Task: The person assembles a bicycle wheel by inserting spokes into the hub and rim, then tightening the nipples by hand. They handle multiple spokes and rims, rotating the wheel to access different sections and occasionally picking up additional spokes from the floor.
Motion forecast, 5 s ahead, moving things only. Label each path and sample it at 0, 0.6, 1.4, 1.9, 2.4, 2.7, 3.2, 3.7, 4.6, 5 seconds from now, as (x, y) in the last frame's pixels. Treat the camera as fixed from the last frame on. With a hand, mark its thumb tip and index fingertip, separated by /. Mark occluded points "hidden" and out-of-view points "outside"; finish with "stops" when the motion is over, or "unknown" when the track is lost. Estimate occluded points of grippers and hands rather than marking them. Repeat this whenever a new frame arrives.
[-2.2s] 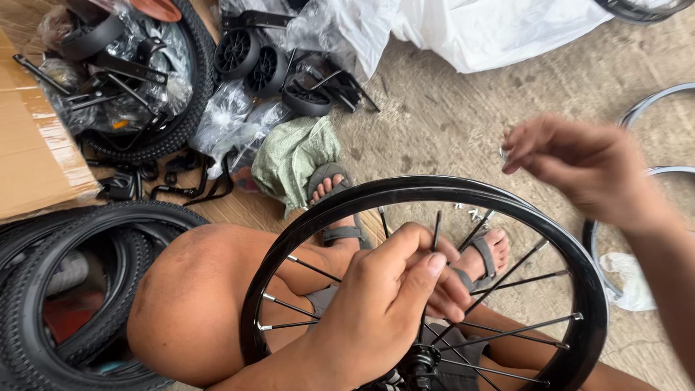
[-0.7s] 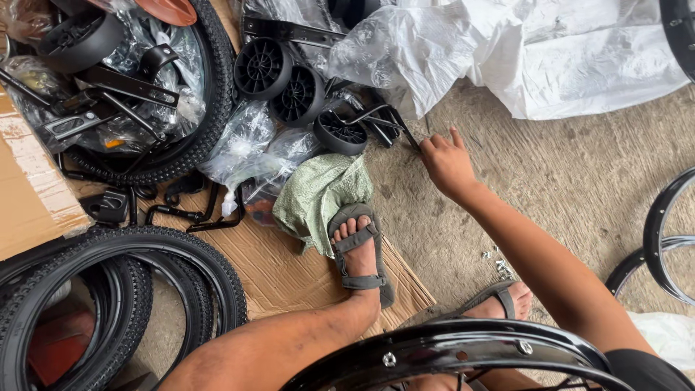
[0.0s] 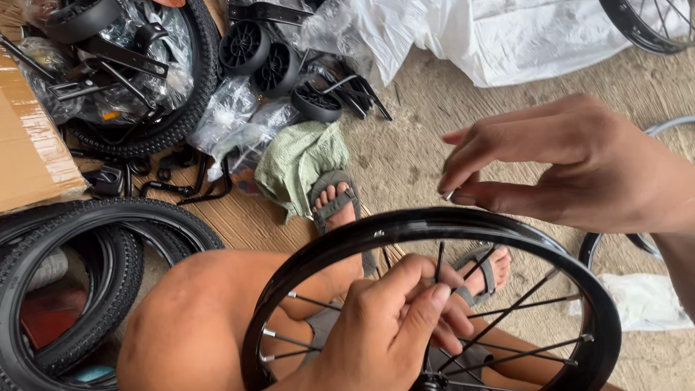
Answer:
black spoked bicycle wheel: (432, 345) outside outside outside outside outside outside outside outside outside
silver spoke nipple: (447, 195) (479, 235) (520, 287) (523, 287) (511, 291) (507, 283) (515, 286) (523, 289) (518, 287) (516, 287)
left hand: (445, 286)/(459, 288) (507, 345)/(519, 341) (516, 327)/(525, 310) (526, 332)/(537, 307) (514, 315)/(516, 292) (510, 299)/(520, 289) (528, 303)/(540, 282) (521, 317)/(525, 281) (519, 319)/(520, 278) (515, 323)/(521, 271)
right hand: (479, 204)/(461, 194) (558, 286)/(549, 282) (561, 283)/(542, 272) (573, 286)/(554, 277) (560, 288)/(533, 287) (550, 276)/(527, 281) (560, 280)/(534, 289) (567, 283)/(538, 282) (561, 282)/(537, 281) (558, 274)/(538, 279)

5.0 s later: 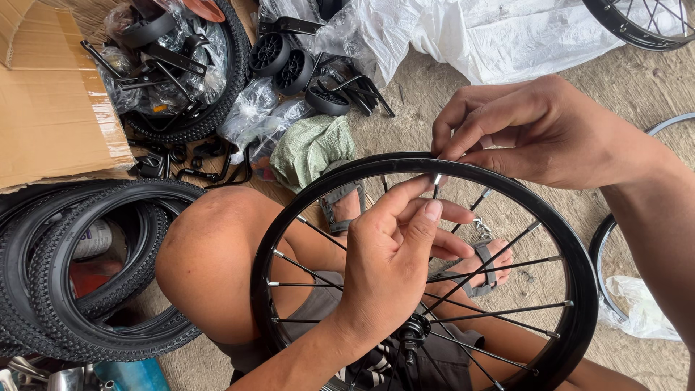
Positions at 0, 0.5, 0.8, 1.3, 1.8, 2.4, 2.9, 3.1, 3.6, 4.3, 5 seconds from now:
silver spoke nipple: (438, 179) (442, 178) (443, 179) (437, 181) (438, 175) (440, 178) (439, 177) (443, 179) (443, 178) (445, 181) (400, 181)
left hand: (435, 206)/(449, 174) (437, 205)/(451, 174) (439, 205)/(452, 175) (442, 195)/(451, 182) (441, 182)/(463, 180) (438, 182)/(468, 190) (447, 185)/(465, 184) (444, 177)/(470, 188) (442, 175)/(471, 191) (442, 185)/(463, 197) (427, 209)/(464, 202)
right hand: (471, 166)/(449, 164) (473, 166)/(447, 162) (472, 167)/(452, 163) (474, 173)/(451, 169) (479, 169)/(457, 168) (483, 173)/(460, 173) (482, 172)/(459, 170) (484, 173)/(461, 171) (481, 168)/(458, 170) (484, 173)/(460, 172) (477, 175)/(449, 162)

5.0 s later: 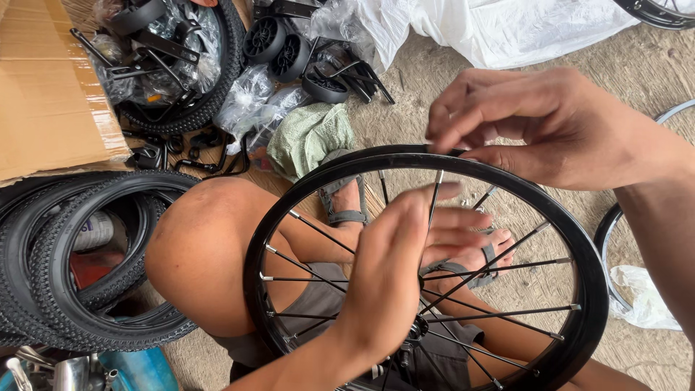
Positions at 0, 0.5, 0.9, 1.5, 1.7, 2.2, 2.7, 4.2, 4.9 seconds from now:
black spoked bicycle wheel: (426, 293) (414, 291) (401, 302) (375, 299) (357, 315) (367, 317) (361, 307) (342, 307) (340, 309)
left hand: (418, 205)/(458, 196) (375, 315)/(397, 299) (391, 302)/(386, 294) (337, 269)/(343, 290) (341, 284)/(338, 305) (363, 273)/(353, 288) (359, 259)/(351, 256) (349, 208)/(372, 220) (355, 203)/(378, 218)
right hand: (472, 167)/(442, 153) (469, 170)/(434, 144) (464, 179)/(436, 152) (445, 164)/(428, 171) (476, 212)/(453, 215) (478, 202)/(482, 177) (477, 207)/(479, 196) (366, 170)/(355, 170) (371, 175)/(352, 173)

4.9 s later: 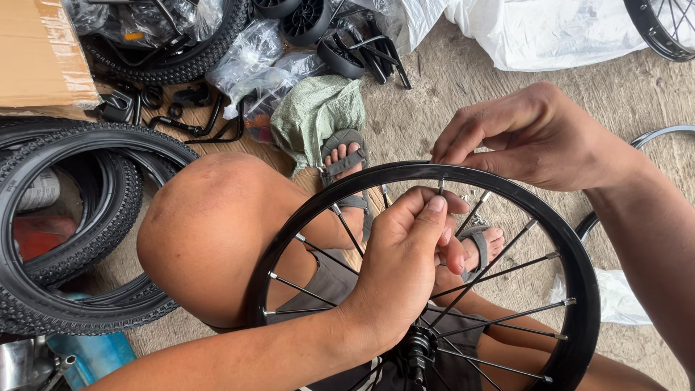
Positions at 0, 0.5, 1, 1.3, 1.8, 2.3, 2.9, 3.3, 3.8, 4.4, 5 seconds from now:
left hand: (441, 200)/(465, 218) (440, 197)/(463, 207) (448, 194)/(465, 205) (433, 195)/(460, 207) (435, 191)/(462, 203) (436, 192)/(462, 198) (435, 184)/(460, 202) (436, 186)/(460, 201) (437, 186)/(457, 198) (435, 190)/(454, 203) (437, 192)/(458, 207)
right hand: (470, 172)/(451, 168) (468, 180)/(452, 178) (470, 184)/(455, 183) (469, 185)/(447, 179) (463, 184)/(443, 179) (464, 180)/(444, 179) (462, 177)/(444, 175) (463, 177)/(444, 176) (462, 179)/(444, 179) stops

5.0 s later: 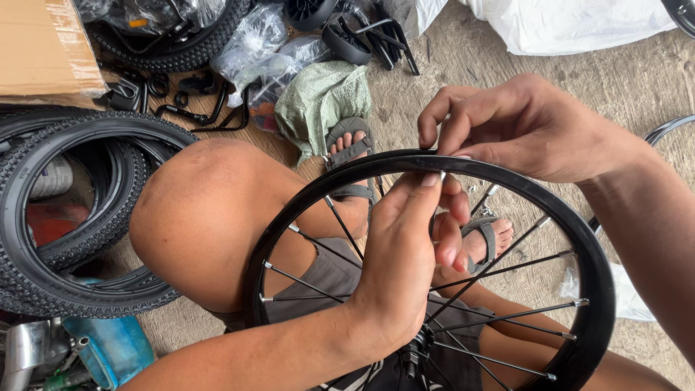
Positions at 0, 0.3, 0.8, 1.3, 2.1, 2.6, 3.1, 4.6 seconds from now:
black spoked bicycle wheel: (429, 304) (429, 304) (428, 303) (426, 303) (427, 300) (424, 297) (574, 102) outside
left hand: (433, 179)/(454, 196) (431, 169)/(458, 194) (431, 177)/(456, 195) (428, 177)/(453, 199) (431, 181)/(449, 196) (419, 190)/(446, 207) (336, 156)/(352, 145) outside
right hand: (461, 171)/(445, 168) (457, 173)/(442, 170) (460, 172)/(445, 170) (459, 171)/(441, 171) (460, 167)/(443, 167) (496, 216)/(458, 181) outside (595, 12)/(599, 26)

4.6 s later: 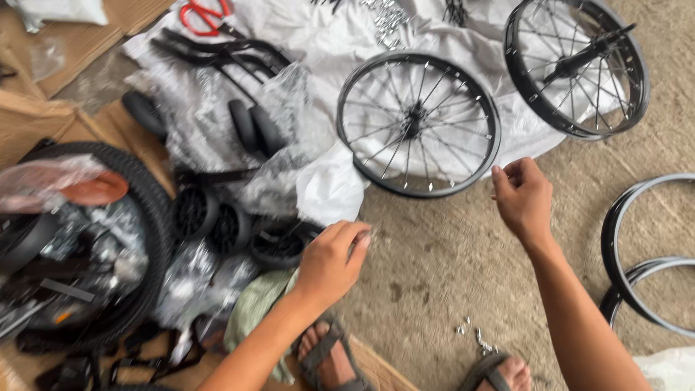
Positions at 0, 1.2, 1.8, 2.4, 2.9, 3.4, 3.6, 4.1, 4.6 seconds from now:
black hub with loose spokes: hidden outside outside outside outside outside (525, 56) outside outside
left hand: (368, 243)/(368, 228) (345, 141)/(331, 103) (344, 141)/(332, 108) (345, 142)/(332, 105) (343, 146)/(330, 113) (334, 190)/(316, 149) (348, 229)/(330, 188) outside/(468, 385) outside/(437, 388)
right hand: (494, 168)/(504, 175) outside outside outside outside/(460, 2) (513, 20)/(515, 20) (542, 91)/(541, 93) outside outside

